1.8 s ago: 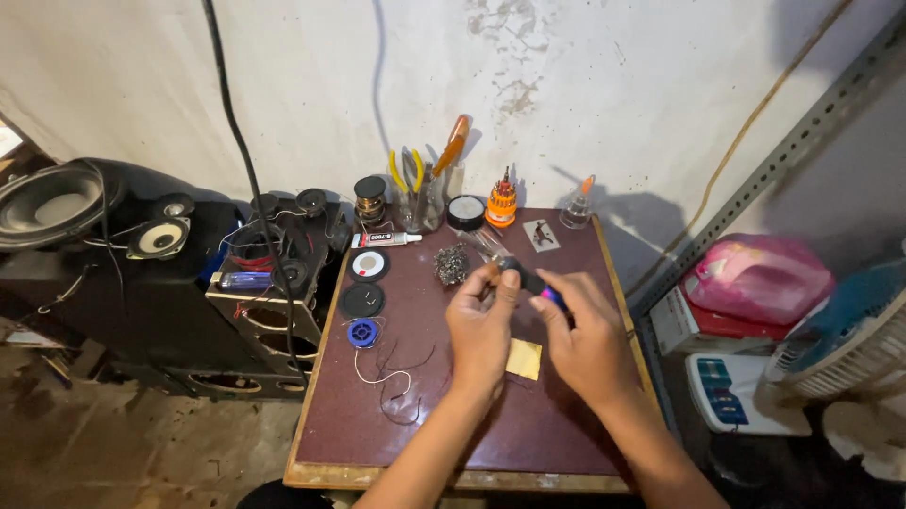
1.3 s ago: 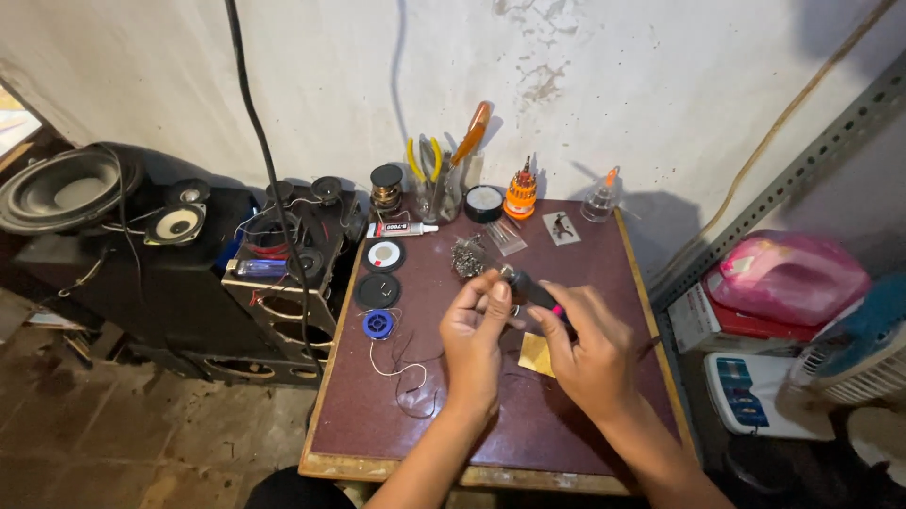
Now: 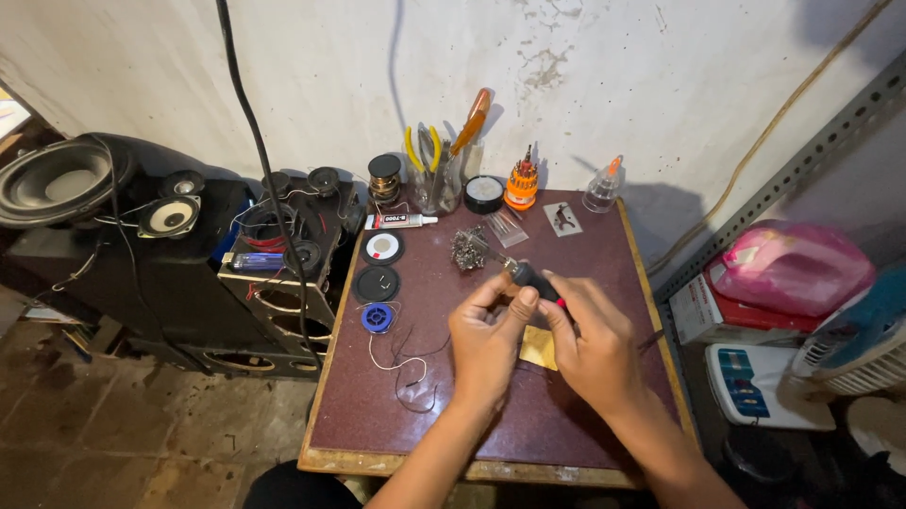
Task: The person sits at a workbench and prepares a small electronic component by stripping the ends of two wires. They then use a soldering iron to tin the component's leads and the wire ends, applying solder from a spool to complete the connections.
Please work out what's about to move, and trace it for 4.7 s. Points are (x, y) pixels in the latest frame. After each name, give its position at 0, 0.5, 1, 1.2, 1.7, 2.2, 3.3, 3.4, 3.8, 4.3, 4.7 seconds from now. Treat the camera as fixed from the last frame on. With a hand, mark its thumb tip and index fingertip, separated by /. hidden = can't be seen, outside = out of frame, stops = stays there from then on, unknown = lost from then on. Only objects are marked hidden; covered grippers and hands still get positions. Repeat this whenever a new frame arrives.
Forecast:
blue and black soldering iron: (542, 287) (544, 289) (578, 254) (596, 232) (594, 234) (601, 238) stops
small round silver speaker: (498, 292) (498, 292) (498, 292) (498, 292) (498, 292) (498, 292) (521, 339) (527, 343) (534, 352) stops
left hand: (537, 286)/(527, 271) (540, 283)/(541, 291) (530, 297)/(520, 269) (498, 289)/(494, 257) (415, 285)/(407, 255) (411, 283)/(403, 255) (539, 374)/(515, 300) (542, 380)/(522, 302) (545, 390)/(524, 311) (538, 393)/(524, 312) (517, 371)/(516, 300)
right hand: (539, 297)/(540, 276) (538, 296)/(540, 282) (571, 267)/(585, 254) (594, 247)/(608, 241) (591, 249)/(608, 244) (595, 247)/(617, 236) (524, 338)/(524, 318) (534, 350)/(530, 321) (538, 370)/(536, 332) (535, 372)/(548, 344) (535, 354)/(538, 329)

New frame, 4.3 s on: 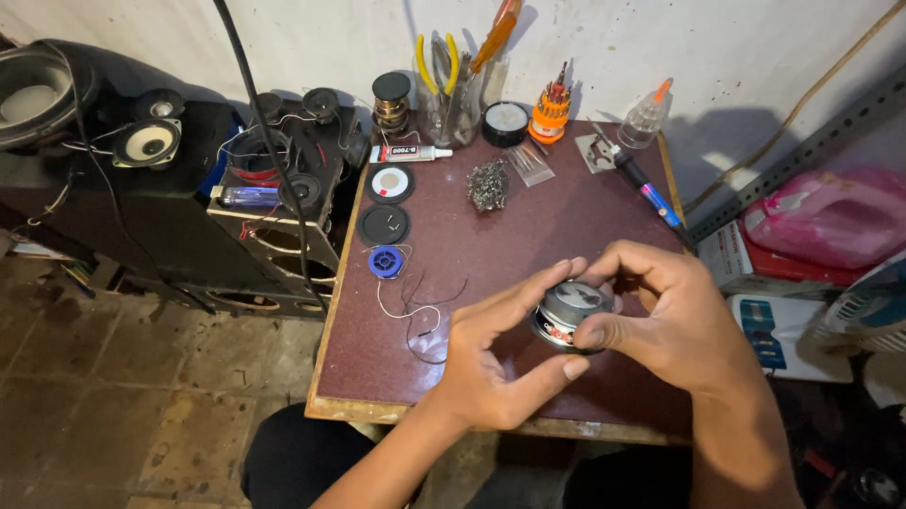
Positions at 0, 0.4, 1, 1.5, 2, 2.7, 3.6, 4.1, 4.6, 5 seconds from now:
small round silver speaker: (572, 314) (572, 305) (521, 247) stops
yellow square sponge: (565, 298) (565, 298) (565, 298) (565, 298) (571, 299) hidden hidden hidden (612, 310) (612, 310)
short red wire: (485, 309) (485, 309) (485, 309) (485, 309) (485, 309) (485, 309) (493, 273) (474, 262) (414, 214) (416, 216)
short black wire: (550, 320) (550, 320) (550, 320) (550, 320) (550, 320) hidden hidden hidden (562, 331) (576, 321)
left hand: (584, 359)/(570, 264) (560, 334)/(559, 249) (458, 255)/(465, 231) (455, 268)/(461, 246) (488, 310)/(492, 286) (416, 232)/(418, 211) (371, 210)/(363, 187) (453, 271)/(466, 266) (405, 225)/(407, 221) (403, 225)/(408, 227)
right hand: (573, 331)/(586, 299) (573, 310)/(575, 282) (522, 261)/(526, 220) (557, 291)/(550, 287) (571, 313)/(566, 267) (534, 308)/(528, 295) (510, 279)/(509, 275) (497, 257)/(490, 252) (577, 342)/(575, 332) (576, 321)/(583, 326)

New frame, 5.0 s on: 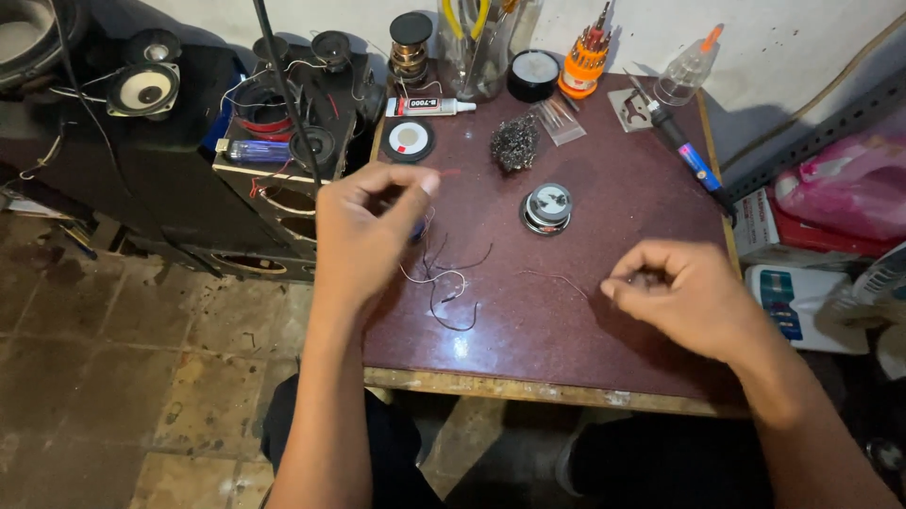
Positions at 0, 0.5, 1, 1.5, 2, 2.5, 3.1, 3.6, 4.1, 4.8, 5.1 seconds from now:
short black wire: (606, 288) (606, 221) (625, 210) (578, 251) (589, 259) (600, 254) (614, 252) (616, 259) (631, 237) (633, 243) (629, 248)
short black wire: (470, 264) (498, 262) (531, 259) (569, 256) (576, 276) (571, 262) (610, 285) (615, 280) (603, 264) (594, 253) (599, 258)
left hand: (431, 182)/(437, 184) (495, 269)/(483, 263) (490, 263)/(473, 257) (573, 243)/(563, 213) (587, 250)/(573, 213) (578, 245)/(587, 216) (610, 290)/(610, 277) (615, 289)/(616, 280) (599, 267)/(602, 257) (594, 261)/(594, 246) (600, 264)/(595, 252)
right hand: (606, 288)/(613, 294) (635, 241)/(616, 221) (643, 221)/(631, 198) (593, 255)/(587, 228) (600, 255)/(592, 245) (614, 247)/(607, 240) (622, 244)/(619, 236) (623, 248)/(622, 215) (636, 245)/(634, 221) (645, 247)/(634, 231) (636, 245)/(630, 222)

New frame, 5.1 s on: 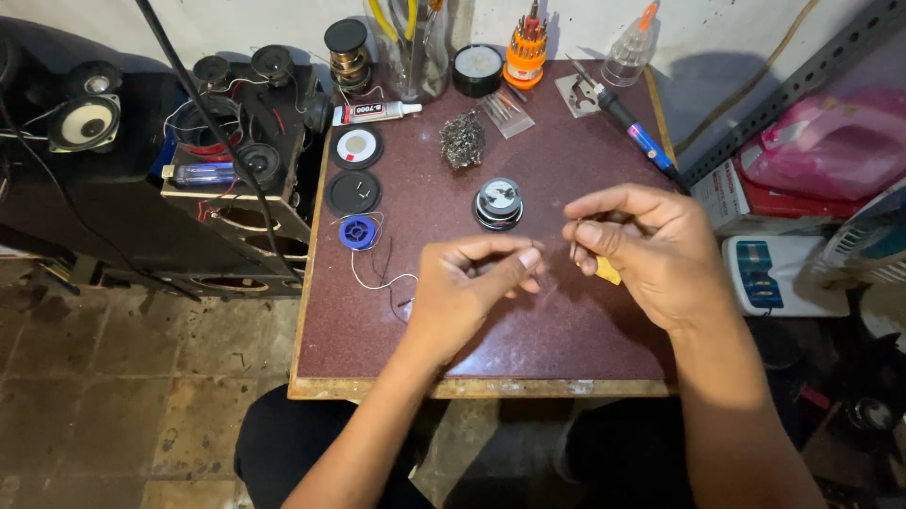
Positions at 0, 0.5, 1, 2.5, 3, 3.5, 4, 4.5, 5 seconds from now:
short black wire: (575, 238) (475, 274) (435, 288) hidden hidden hidden hidden hidden hidden
short black wire: (538, 252) (334, 173) (309, 170) (519, 276) (500, 279) (500, 279) (479, 277) (523, 265) (481, 250)
left hand: (540, 257)/(538, 245) (331, 176)/(332, 164) (310, 172)/(314, 158) (496, 285)/(493, 279) (483, 254)/(487, 251) (457, 245)/(463, 234) (455, 274)/(462, 265) (515, 243)/(529, 230) (476, 214)/(488, 201)
right hand: (579, 234)/(573, 212) (493, 274)/(490, 258) (445, 324)/(439, 291) (547, 277)/(539, 266) (573, 262)/(559, 258) (557, 296)/(551, 280) (550, 293)/(552, 286) (537, 283)/(541, 288) (526, 262)/(520, 265)

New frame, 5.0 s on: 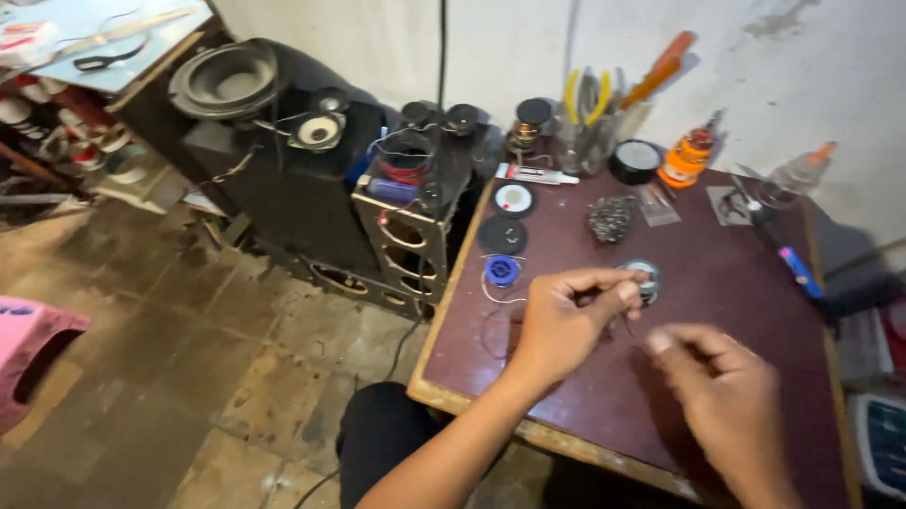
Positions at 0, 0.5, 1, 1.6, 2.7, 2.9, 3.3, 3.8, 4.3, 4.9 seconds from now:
blue lighter: (389, 188) hidden hidden (285, 152) (714, 313) (717, 316) (719, 352) (706, 369) (696, 370) (762, 373)
short black wire: (628, 318) hidden hidden hidden (654, 309) (658, 313) (680, 312) (695, 329) (696, 333) (690, 328)
left hand: (633, 286)/(644, 277) (642, 310)/(643, 292) (619, 287)/(620, 268) (639, 300)/(636, 277) (647, 307)/(647, 297) (653, 314)/(654, 302) (675, 312)/(684, 301) (692, 327)/(696, 314) stops
right hand: (660, 342)/(651, 343) (367, 221)/(365, 215) (365, 196)/(368, 196) (303, 165)/(298, 147) (715, 325)/(702, 302) (720, 325)/(705, 301) (737, 325)/(692, 343) (719, 332)/(684, 360) (709, 332)/(679, 362) (708, 347)/(732, 321)

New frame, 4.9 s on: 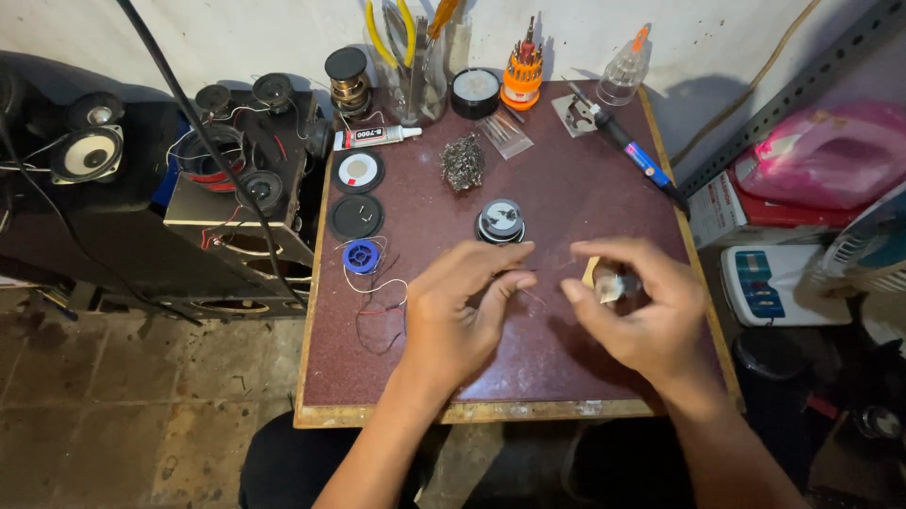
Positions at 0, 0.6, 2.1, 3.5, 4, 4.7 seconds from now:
blue lighter: (616, 288) (578, 309) (649, 274) (332, 321) (567, 300) (557, 301)
short black wire: (534, 270) (545, 271) (513, 267) hidden (514, 253) (522, 259)
left hand: (537, 268)/(536, 251) (538, 272)/(548, 267) (513, 264)/(525, 239) (488, 261)/(498, 247) (504, 257)/(513, 244) (514, 262)/(525, 254)
right hand: (563, 279)/(578, 245) (552, 272)/(551, 273) (595, 263)/(585, 261) (334, 313)/(303, 321) (529, 271)/(538, 250) (535, 256)/(533, 266)

